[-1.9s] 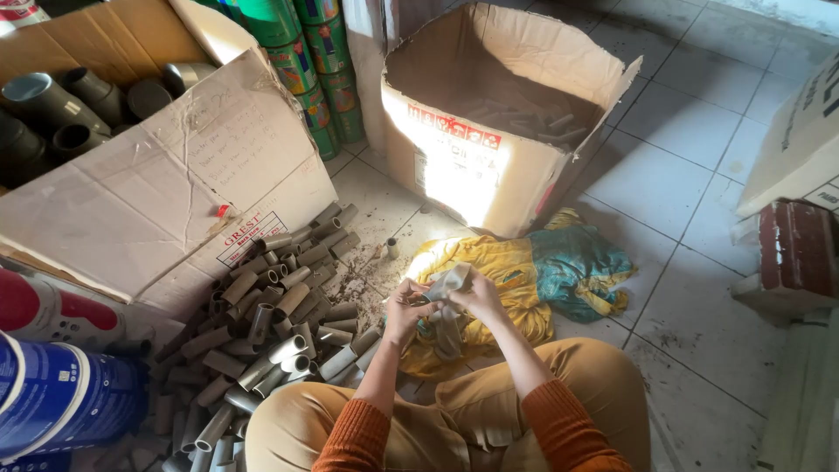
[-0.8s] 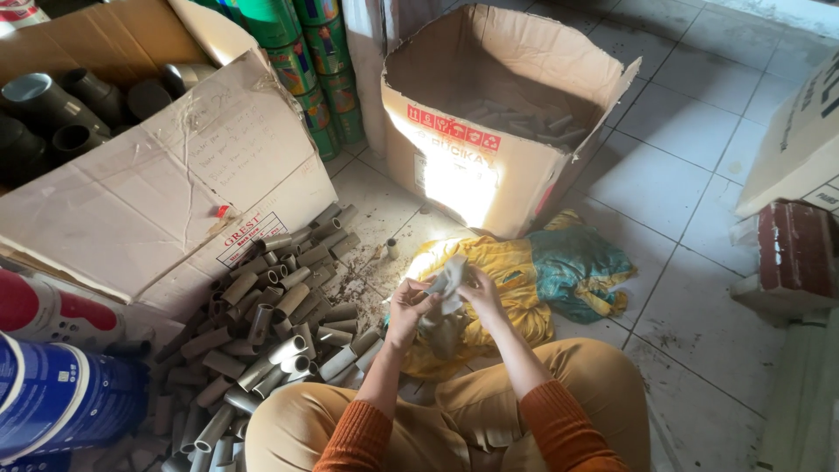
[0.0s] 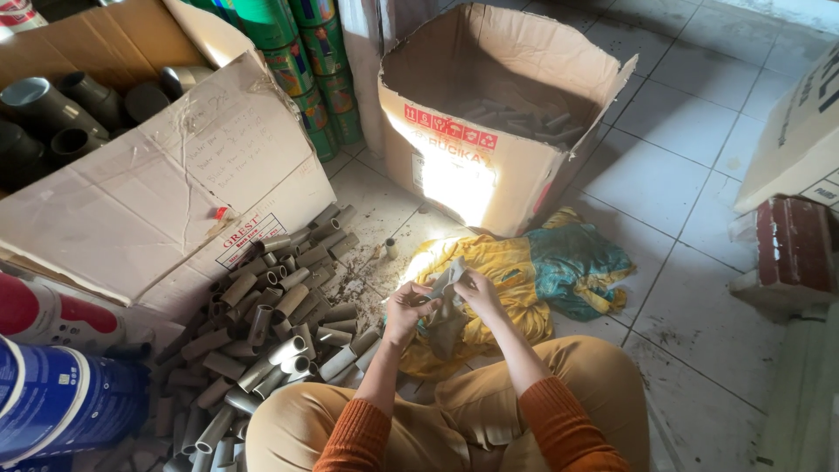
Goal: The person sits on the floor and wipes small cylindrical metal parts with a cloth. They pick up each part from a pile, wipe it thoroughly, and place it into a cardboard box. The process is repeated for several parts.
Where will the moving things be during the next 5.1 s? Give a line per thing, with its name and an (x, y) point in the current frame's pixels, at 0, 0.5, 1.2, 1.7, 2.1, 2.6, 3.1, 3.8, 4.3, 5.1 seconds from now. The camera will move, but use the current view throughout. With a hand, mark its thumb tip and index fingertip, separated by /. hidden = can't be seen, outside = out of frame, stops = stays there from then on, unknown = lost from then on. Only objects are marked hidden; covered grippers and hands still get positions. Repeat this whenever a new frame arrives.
grey-beige wiping cloth: (448, 308) (457, 300) (454, 312) (466, 300) (452, 303) (458, 291) (455, 309) stops
short grey pipe piece: (437, 287) (434, 283) (436, 298) (430, 290) (434, 295) (425, 286) (434, 294) (435, 302) stops
left hand: (445, 303)/(432, 291) (438, 297)/(427, 288) (459, 328)/(436, 269) (452, 316)/(427, 263) (443, 332)/(433, 277) (445, 313)/(425, 262) (443, 332)/(434, 272) (443, 337)/(438, 283) (441, 331)/(437, 282) (448, 338)/(441, 283)
right hand: (450, 286)/(449, 280) (443, 280)/(455, 263) (438, 286)/(445, 280) (455, 272)/(461, 262) (444, 292)/(446, 277) (468, 271)/(470, 257) (440, 302)/(448, 279) (438, 308)/(443, 294) (447, 292)/(448, 291) (441, 294)/(446, 283)

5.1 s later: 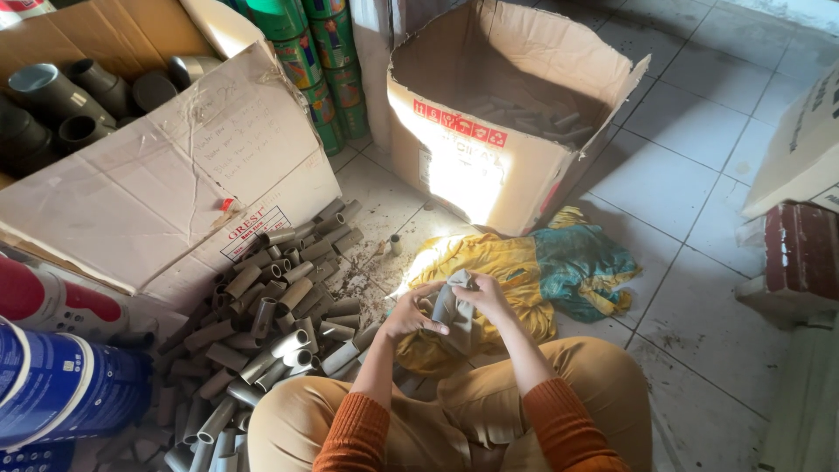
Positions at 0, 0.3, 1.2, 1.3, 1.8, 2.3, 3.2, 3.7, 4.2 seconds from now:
short grey pipe piece: (442, 303) (443, 301) (438, 294) (440, 295) (438, 303) (442, 304) (455, 299) (433, 277) (436, 277)
left hand: (452, 337)/(447, 281) (459, 330)/(450, 271) (449, 325)/(435, 271) (452, 329)/(440, 272) (450, 335)/(445, 281) (448, 341)/(445, 285) (469, 332)/(456, 272) (452, 299)/(425, 269) (444, 297)/(412, 280)
right hand: (446, 292)/(451, 281) (463, 266)/(466, 266) (471, 293)/(459, 269) (458, 293)/(451, 271) (449, 309)/(446, 284) (447, 293)/(452, 291) (473, 269)/(463, 280) (442, 283)/(440, 274) (443, 284)/(452, 262)

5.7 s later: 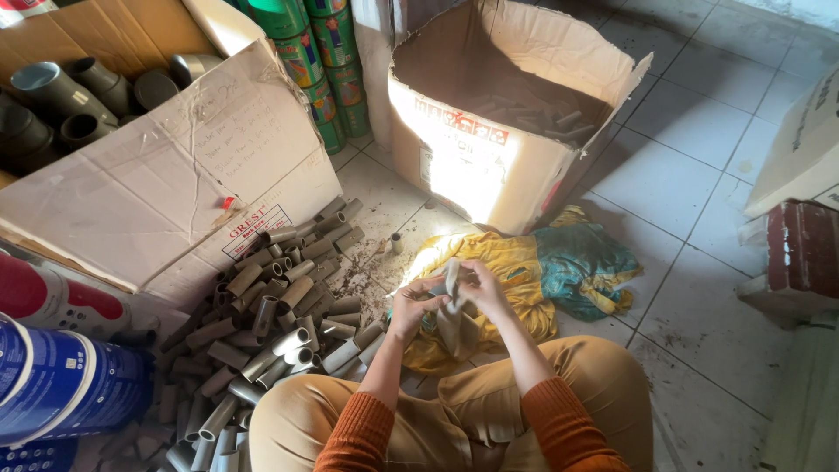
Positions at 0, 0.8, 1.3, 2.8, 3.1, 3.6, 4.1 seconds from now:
grey-beige wiping cloth: (451, 309) (476, 295) (465, 298) (455, 303) (463, 301) (463, 301) (454, 314)
short grey pipe piece: (437, 285) (445, 279) (452, 286) (457, 279) (450, 282) (439, 276) (436, 281)
left hand: (454, 299)/(443, 277) (440, 283)/(439, 277) (459, 300)/(452, 284) (461, 311)/(452, 283) (464, 309)/(461, 284) (439, 294)/(429, 271) (442, 288)/(435, 271)
right hand: (457, 283)/(459, 263) (483, 265)/(484, 260) (467, 264)/(464, 276) (452, 278)/(458, 268) (477, 265)/(470, 272) (480, 263)/(488, 253) (452, 273)/(449, 267)

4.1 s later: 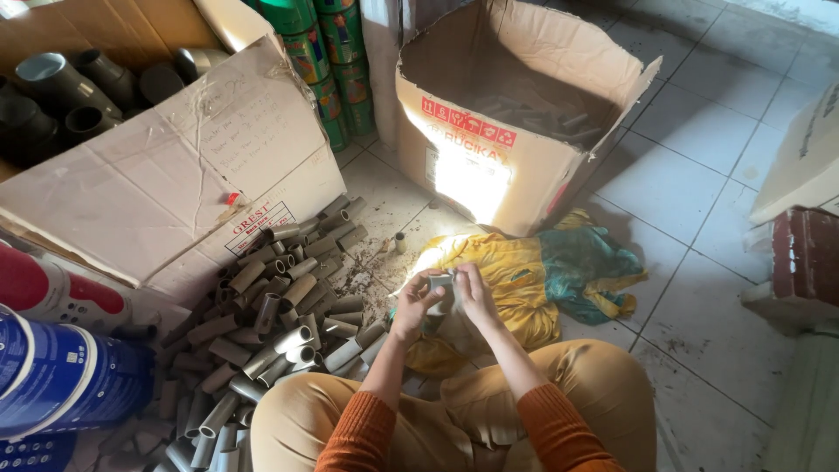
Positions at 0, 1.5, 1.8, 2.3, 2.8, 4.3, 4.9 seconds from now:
grey-beige wiping cloth: (458, 315) (451, 290) (442, 302) (445, 290) (464, 299) stops
left hand: (447, 288)/(440, 271) (422, 273)/(432, 276) (440, 288)/(443, 294) (424, 277)/(435, 288) (424, 272)/(432, 286) (424, 300)/(419, 298) (383, 315)/(382, 318)
right hand: (456, 274)/(454, 267) (456, 272)/(450, 262) (440, 281)/(431, 277) (430, 289)/(435, 264) (468, 273)/(477, 261) (454, 319)/(454, 312) (453, 321)/(451, 315)

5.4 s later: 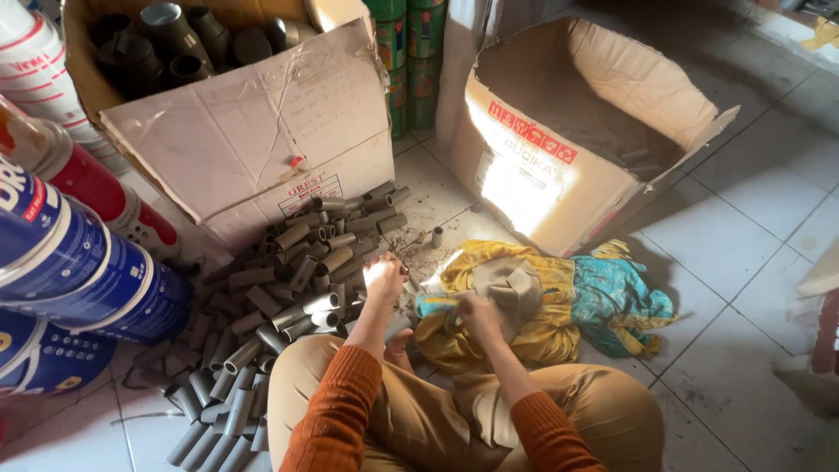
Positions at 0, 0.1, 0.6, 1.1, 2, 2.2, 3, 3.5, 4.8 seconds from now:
short grey pipe piece: (404, 279) (415, 275) (434, 282) (435, 295) (436, 287) (430, 293) (417, 278) (440, 305) (436, 298)
left hand: (406, 277)/(402, 274) (413, 277)/(406, 275) (443, 286)/(441, 282) (441, 285)/(433, 286) (438, 282)/(430, 280) (430, 277)/(424, 274) (429, 294)/(416, 279) (435, 305)/(449, 306) (432, 307)/(443, 294)
right hand: (456, 309)/(455, 308) (462, 298)/(467, 298) (462, 286)/(460, 279) (454, 307)/(446, 284) (452, 297)/(458, 288) (440, 330)/(440, 325) (451, 312)/(454, 289) (449, 334)/(451, 320) (530, 282)/(529, 277)

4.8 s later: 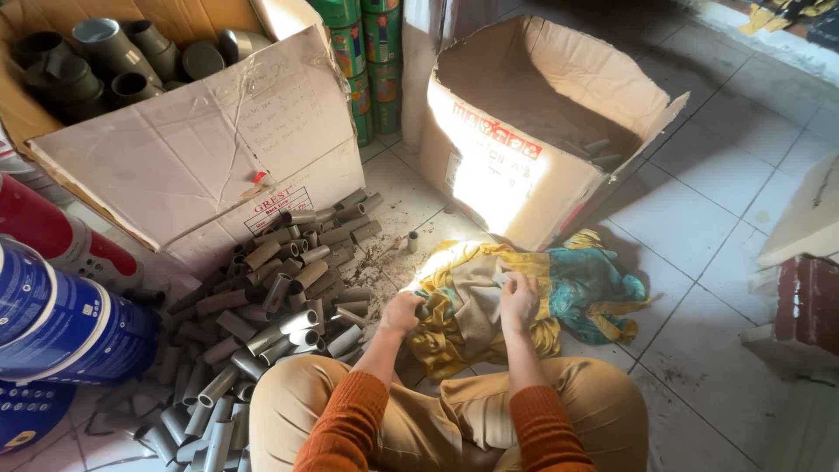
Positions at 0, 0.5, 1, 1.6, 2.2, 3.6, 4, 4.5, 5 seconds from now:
grey-beige wiping cloth: (480, 294) (469, 298) (453, 308) (454, 312) (480, 310) (460, 302) (455, 309) (471, 313) (433, 300)
short grey pipe piece: (418, 307) (429, 281) (437, 309) (436, 301) (448, 288) (450, 294) (449, 292) (428, 278) (421, 284)
left hand: (416, 316)/(425, 302) (429, 286)/(419, 286) (463, 310)/(454, 308) (448, 306)/(445, 295) (441, 290)/(436, 290) (453, 308)/(445, 293) (450, 299)/(450, 299) (423, 278)/(420, 287) (413, 271)/(411, 282)
right hand: (510, 282)/(509, 277) (486, 273)/(480, 271) (470, 280)/(466, 290) (458, 287)/(454, 288) (511, 275)/(505, 274) (463, 279)/(459, 282) (439, 311)/(446, 295) (502, 271)/(489, 274) (435, 299)/(433, 292)

